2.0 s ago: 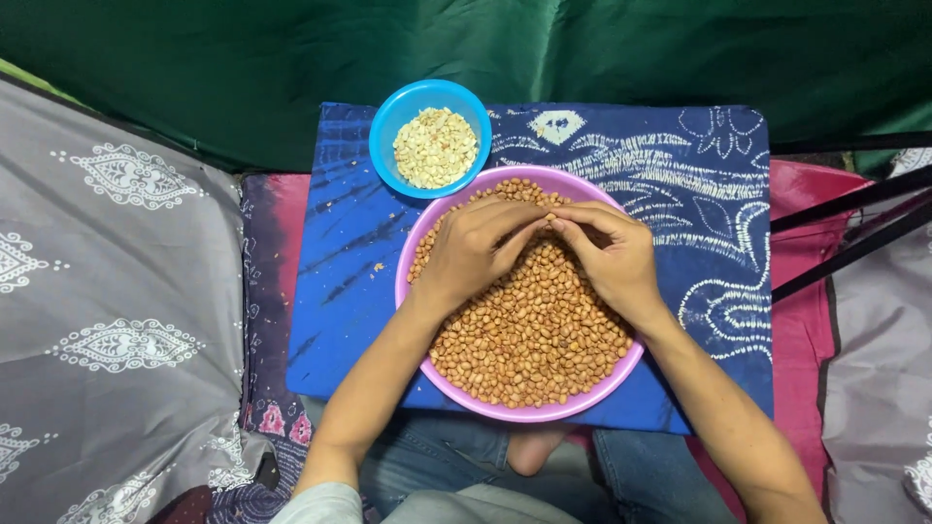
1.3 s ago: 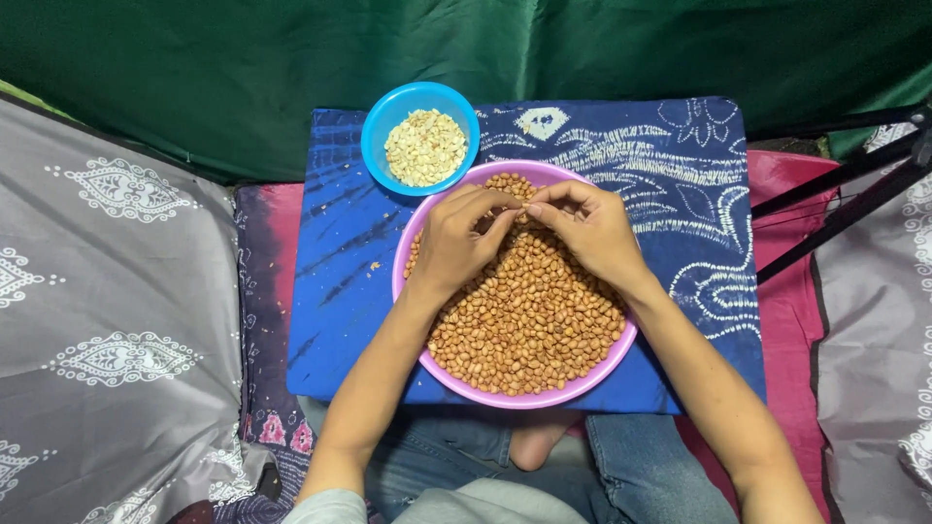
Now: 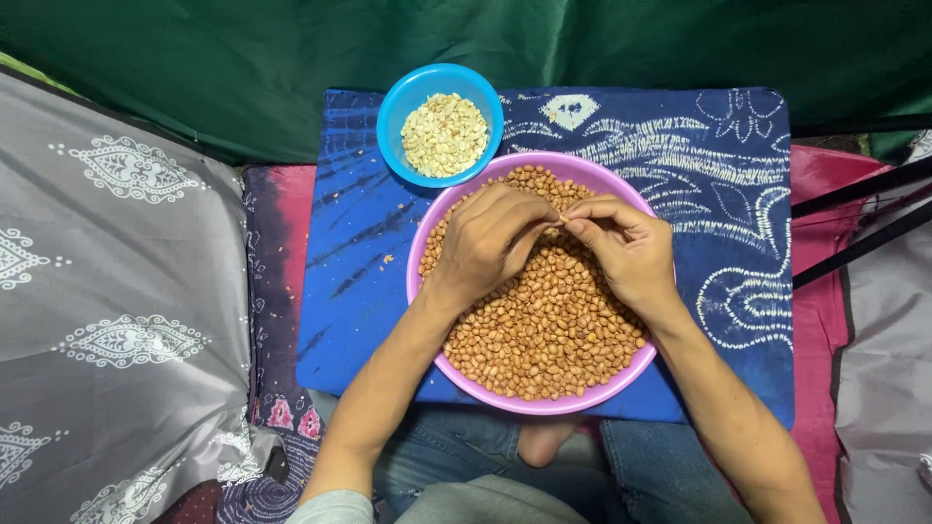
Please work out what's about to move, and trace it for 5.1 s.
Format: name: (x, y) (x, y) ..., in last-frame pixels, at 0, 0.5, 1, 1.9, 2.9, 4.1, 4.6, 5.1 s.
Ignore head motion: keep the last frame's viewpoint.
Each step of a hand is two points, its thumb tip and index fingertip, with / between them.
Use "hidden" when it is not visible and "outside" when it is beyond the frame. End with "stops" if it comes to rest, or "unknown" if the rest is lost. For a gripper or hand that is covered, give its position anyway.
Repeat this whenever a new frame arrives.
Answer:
peanut: (562, 220) (563, 221) (565, 220) (564, 225) (562, 228) (563, 238) stops
left hand: (552, 214)/(552, 211) (548, 216)/(558, 211) (551, 217)/(553, 203) (553, 225)/(553, 220) (556, 233)/(559, 219) (555, 236)/(559, 233) (553, 235)/(557, 229) (550, 237)/(549, 233)

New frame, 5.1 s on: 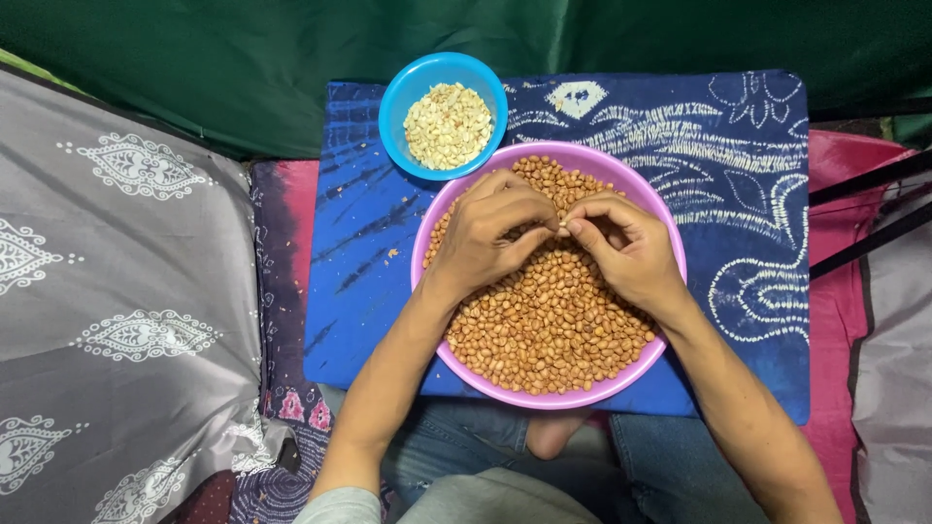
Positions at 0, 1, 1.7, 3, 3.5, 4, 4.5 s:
left hand: (556, 227)/(555, 223) (557, 212)/(560, 192) (557, 217)/(562, 197) (559, 218)/(557, 194) (557, 218)/(565, 195) (548, 212)/(571, 206) (559, 217)/(572, 192)
right hand: (565, 223)/(565, 224) (579, 222)/(581, 208) (574, 226)/(579, 209) (582, 227)/(605, 181) (580, 228)/(600, 184) (574, 228)/(592, 193) (577, 222)/(584, 191)

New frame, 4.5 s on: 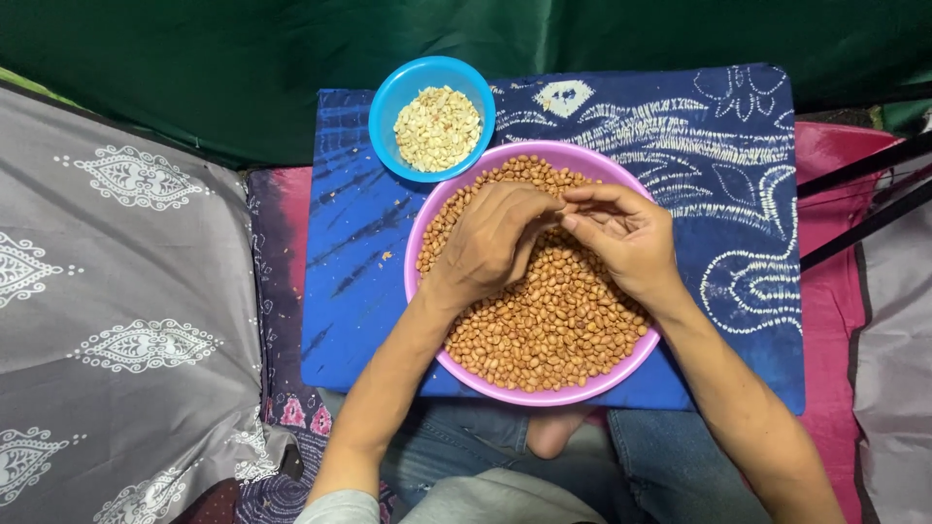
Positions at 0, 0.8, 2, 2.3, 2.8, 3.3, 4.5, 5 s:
left hand: (549, 218)/(561, 193) (555, 224)/(558, 217) (558, 229)/(554, 215) (554, 225)/(557, 213) (557, 226)/(558, 209) (554, 227)/(550, 207) (553, 222)/(553, 216) (552, 226)/(552, 219)
right hand: (569, 223)/(575, 191) (574, 224)/(585, 202) (571, 225)/(579, 212) (573, 223)/(579, 210) (572, 223)/(579, 211) (573, 223)/(580, 212) (566, 226)/(585, 189) (566, 217)/(572, 204)

